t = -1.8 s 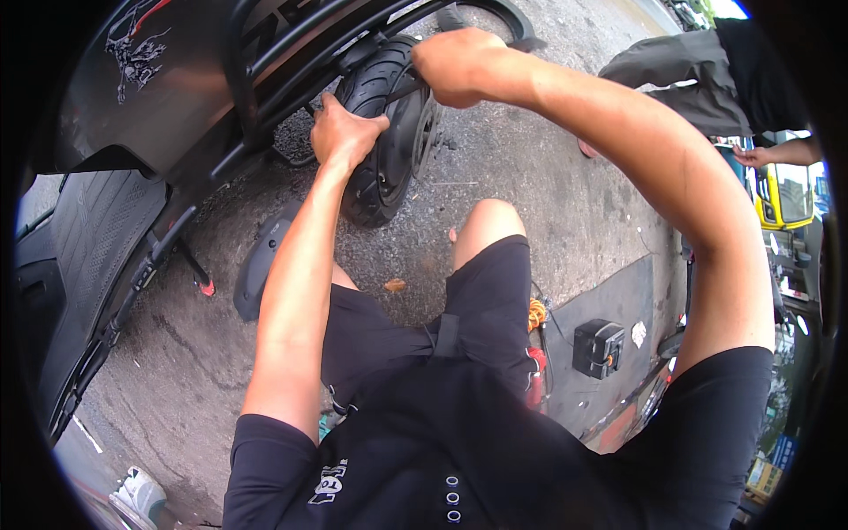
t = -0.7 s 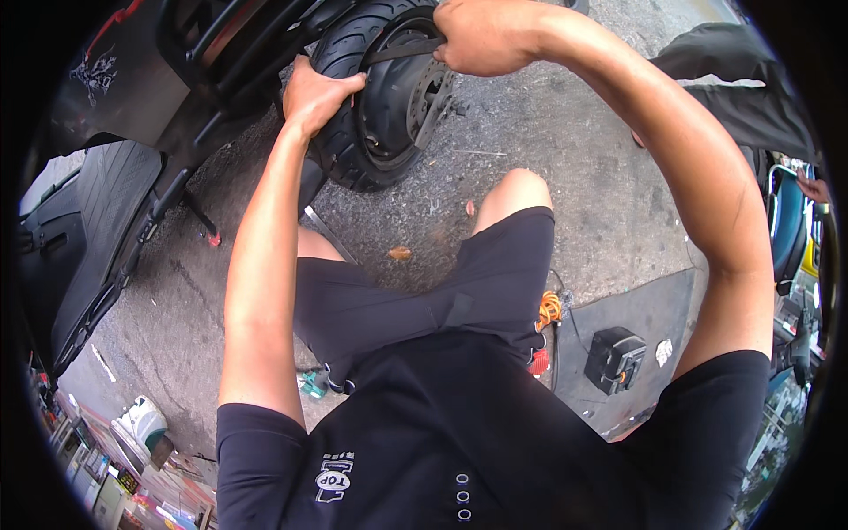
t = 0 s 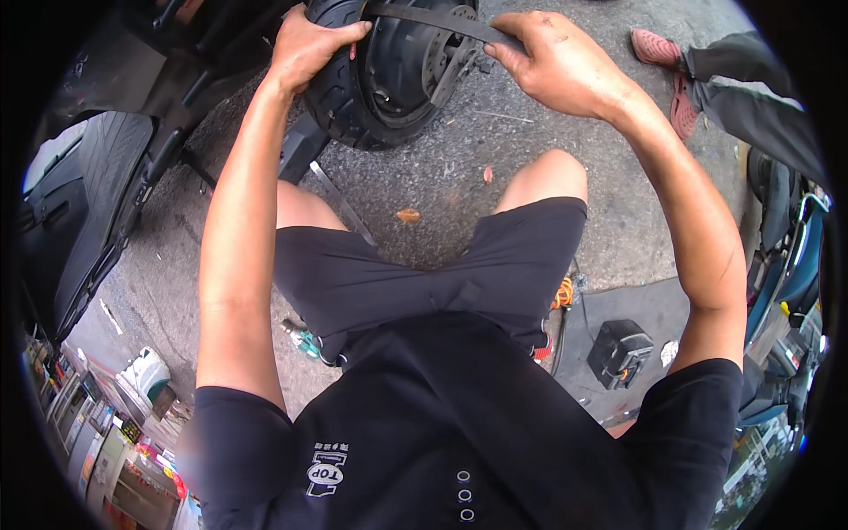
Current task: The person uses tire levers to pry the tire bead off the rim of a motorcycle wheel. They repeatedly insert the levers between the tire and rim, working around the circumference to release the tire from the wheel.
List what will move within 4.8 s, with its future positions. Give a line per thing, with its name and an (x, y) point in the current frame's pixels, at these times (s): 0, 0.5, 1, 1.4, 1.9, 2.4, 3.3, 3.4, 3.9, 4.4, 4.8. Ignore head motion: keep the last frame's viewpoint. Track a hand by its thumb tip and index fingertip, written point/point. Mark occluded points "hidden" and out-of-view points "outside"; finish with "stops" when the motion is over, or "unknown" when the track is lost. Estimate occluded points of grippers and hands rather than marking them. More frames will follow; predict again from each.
flat steel tire lever: (457, 25) (469, 34) (461, 41) (451, 52) (446, 54) (430, 60) (439, 43) (440, 36) stops
flat steel tire lever: (344, 205) (344, 205) (344, 205) (344, 205) (344, 205) (344, 205) (344, 205) (344, 205) (337, 200) (334, 194) (404, 211)
motorcycle wheel with black tire and red label: (388, 64) (395, 61) (390, 55) (392, 48) stops
left hand: (373, 21)/outside (377, 27)/(348, 11) (361, 31)/(332, 18) (360, 32)/(327, 19) (362, 28)/(328, 15) (364, 25)/(325, 11) (551, 75)/(518, 76) (557, 84)/(514, 72) (543, 80)/(514, 80) stops
right hand: (490, 46)/(495, 29) (506, 62)/(507, 45) (495, 69)/(496, 57) (482, 88)/(479, 67) (479, 94)/(480, 72) (454, 97)/(465, 89) (516, 93)/(512, 91) (542, 112)/(521, 112) (359, 239)/(359, 230) (355, 241)/(348, 236) (366, 232)/(358, 227)

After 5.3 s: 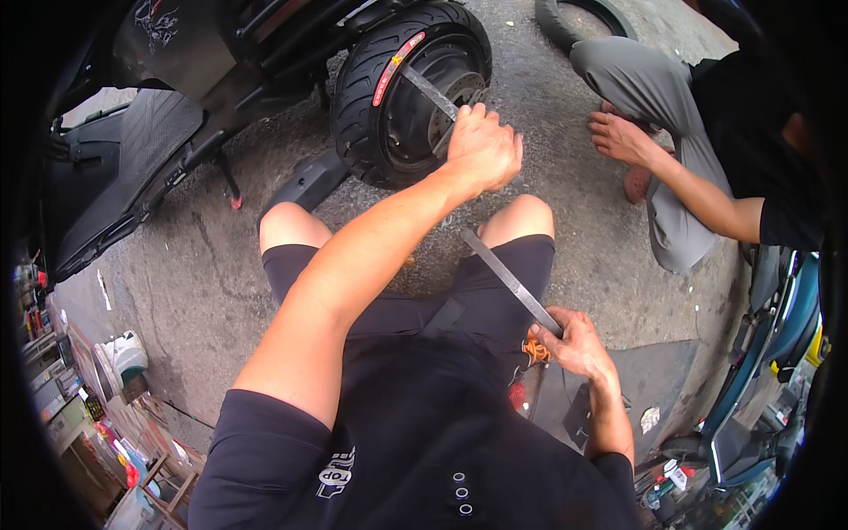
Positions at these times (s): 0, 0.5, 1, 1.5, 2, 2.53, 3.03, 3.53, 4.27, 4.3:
flat steel tire lever: (443, 102) (442, 103) (439, 107) (438, 106) (436, 104) (432, 105) (445, 120) (446, 125) (443, 155) (440, 153)
flat steel tire lever: (518, 289) (573, 129) (544, 124) (511, 96) (465, 19) (443, 3) outside outside outside outside
left hand: (518, 140)/(498, 141) (511, 137)/(494, 140) (509, 143)/(494, 140) (512, 145)/(499, 141) (514, 146)/(503, 138) (494, 144)/(434, 117) (498, 149)/(450, 153) (502, 161)/(461, 158) (482, 196)/(463, 187) (481, 194)/(462, 184)
right hand: (536, 325)/(539, 329) (544, 150)/(533, 155) (524, 142)/(509, 146) (529, 123)/(533, 106) (508, 24)/(495, 19) (504, 29)/(491, 27) (514, 21)/(503, 19) (511, 20)/(502, 23) (528, 53)/(540, 67) (526, 51)/(538, 66)

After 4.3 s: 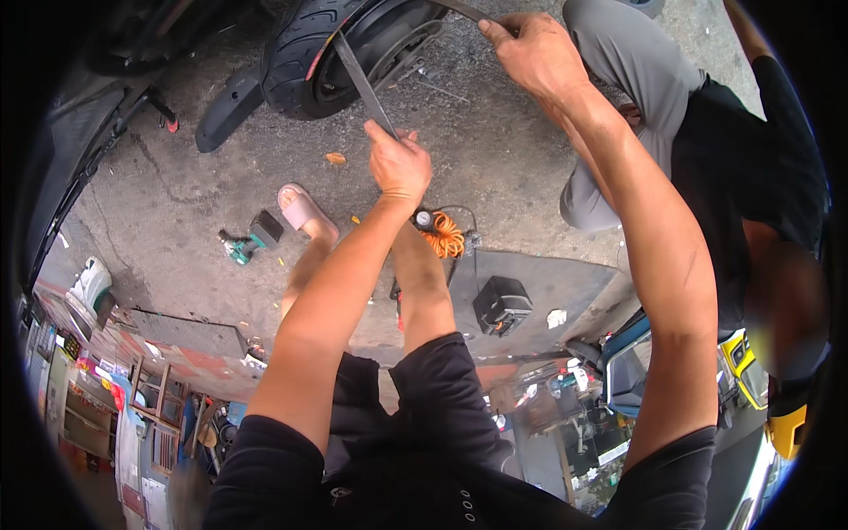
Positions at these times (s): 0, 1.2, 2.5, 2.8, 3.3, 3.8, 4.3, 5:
flat steel tire lever: (368, 95) (380, 83) (371, 74) (368, 73) (362, 77) (358, 63) stops
flat steel tire lever: (464, 11) hidden hidden hidden outside outside (424, 3) (407, 18)
left hand: (403, 140)/(386, 128) (406, 113)/(378, 102) (404, 115)/(376, 106) (403, 114)/(371, 103) (392, 116)/(382, 107) (381, 102)/(377, 93) stops
right hand: (483, 24)/(498, 31) (466, 2)/(493, 12) outside/(486, 11) outside/(484, 9) outside outside (474, 9)/outside (440, 38)/(452, 26)

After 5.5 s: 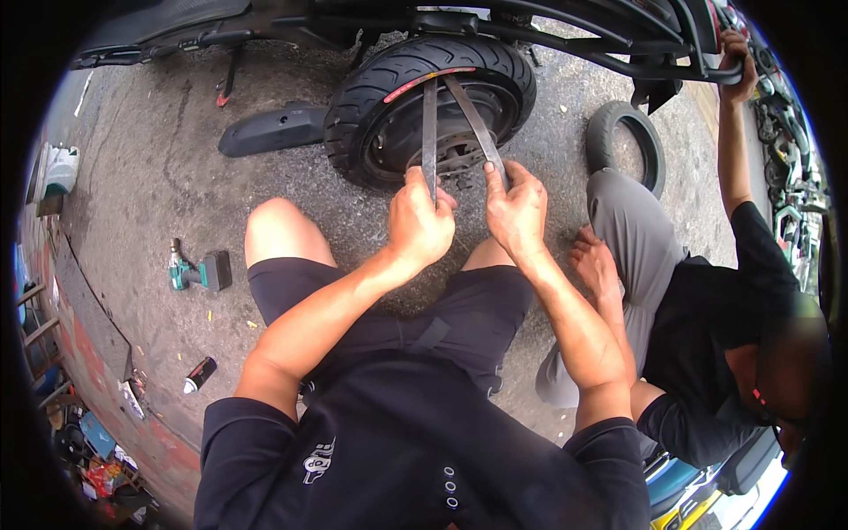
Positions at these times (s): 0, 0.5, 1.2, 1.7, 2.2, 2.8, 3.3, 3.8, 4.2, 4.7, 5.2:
flat steel tire lever: (481, 132) (470, 139) (462, 135) (454, 134) (452, 135) (449, 136) (461, 137) (453, 142) (447, 145) (474, 151) (468, 147)
left hand: (435, 197)/(434, 182) (448, 197)/(444, 186) (441, 198)/(433, 179) (440, 183)/(423, 163) (441, 185)/(424, 167) (432, 174)/(399, 147) (429, 180)/(399, 145) (430, 186)/(400, 149) (426, 180)/(400, 145) (422, 179)/(402, 142) (418, 180)/(403, 138)
right hand: (490, 164)/(494, 166) (476, 178)/(480, 171) (470, 180)/(471, 170) (457, 174)/(451, 171) (446, 169)/(446, 176) (443, 173)/(435, 184) (458, 179)/(450, 193) (444, 188)/(436, 201) (434, 192)/(429, 202) (460, 197)/(453, 209) (456, 199)/(445, 211)

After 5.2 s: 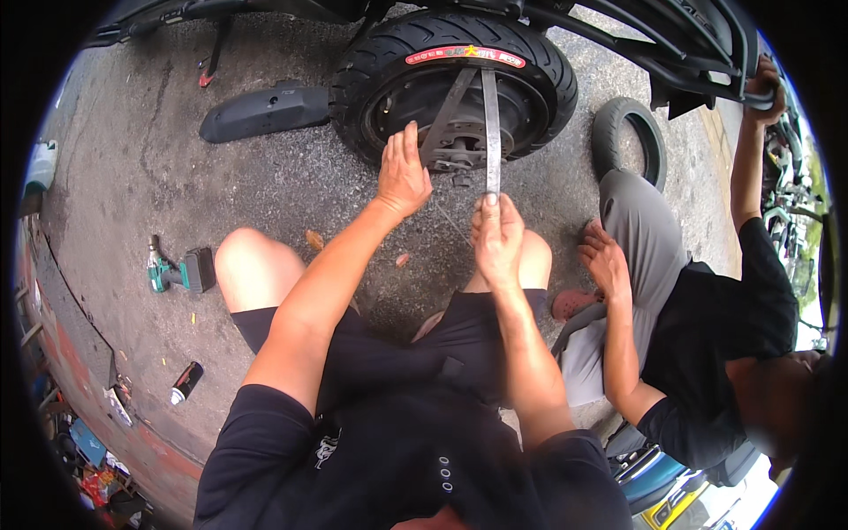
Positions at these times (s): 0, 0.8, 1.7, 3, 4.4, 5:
flat steel tire lever: (445, 114) (462, 107) (445, 96) (433, 117) (408, 130) (409, 135)
flat steel tire lever: (493, 139) (348, 193) (607, 109) (606, 90) (570, 86) (564, 110)
left hand: (426, 170)/(414, 123) (429, 159)/(426, 114) (419, 146)/(416, 105) (408, 169)/(403, 126) (394, 176)/(387, 137) (398, 177)/(389, 137)
right hand: (478, 196)/(463, 208) (420, 239)/(405, 248) (640, 140)/(629, 123) (645, 98)/(629, 90) (616, 111)/(599, 102) (599, 145)/(587, 129)

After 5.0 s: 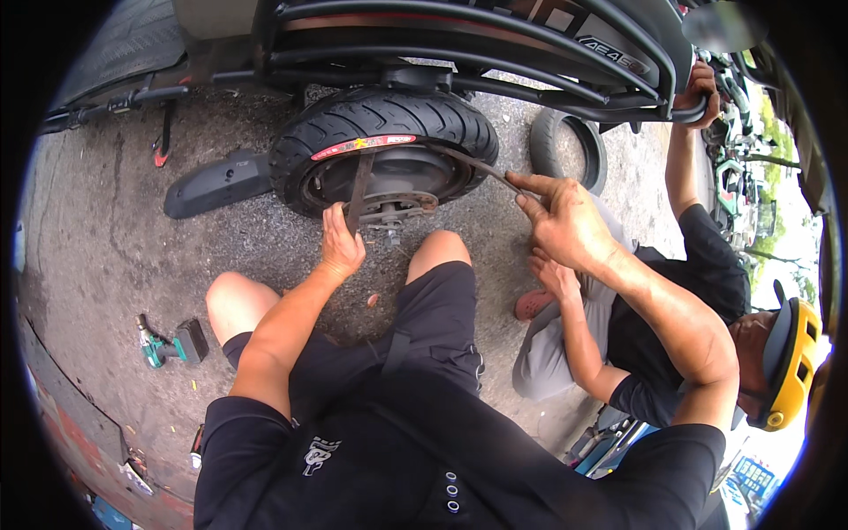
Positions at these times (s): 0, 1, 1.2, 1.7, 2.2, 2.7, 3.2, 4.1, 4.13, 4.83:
flat steel tire lever: (358, 193) (355, 188) (350, 181) (353, 180) (350, 182) (346, 179) (344, 175) (338, 170) stops
flat steel tire lever: (490, 171) (482, 176) (473, 168) (466, 179) (455, 193) (443, 196) (422, 190) (429, 172) (431, 175) (437, 171)
left hand: (354, 233)/(340, 199) (349, 233)/(337, 197) (348, 231)/(336, 194) (351, 228)/(336, 195) (349, 226)/(335, 192) (347, 224)/(333, 191) (342, 220)/(330, 188) (339, 213)/(322, 194) (336, 212)/(318, 193) (343, 213)/(323, 185)
right hand: (523, 200)/(513, 182) (504, 198)/(495, 177) (495, 195)/(489, 177) (482, 203)/(480, 231) (460, 227)/(457, 243) (439, 236)/(437, 249) (415, 227)/(413, 233) (426, 207)/(427, 209) (427, 208)/(427, 210) (437, 205)/(441, 203)

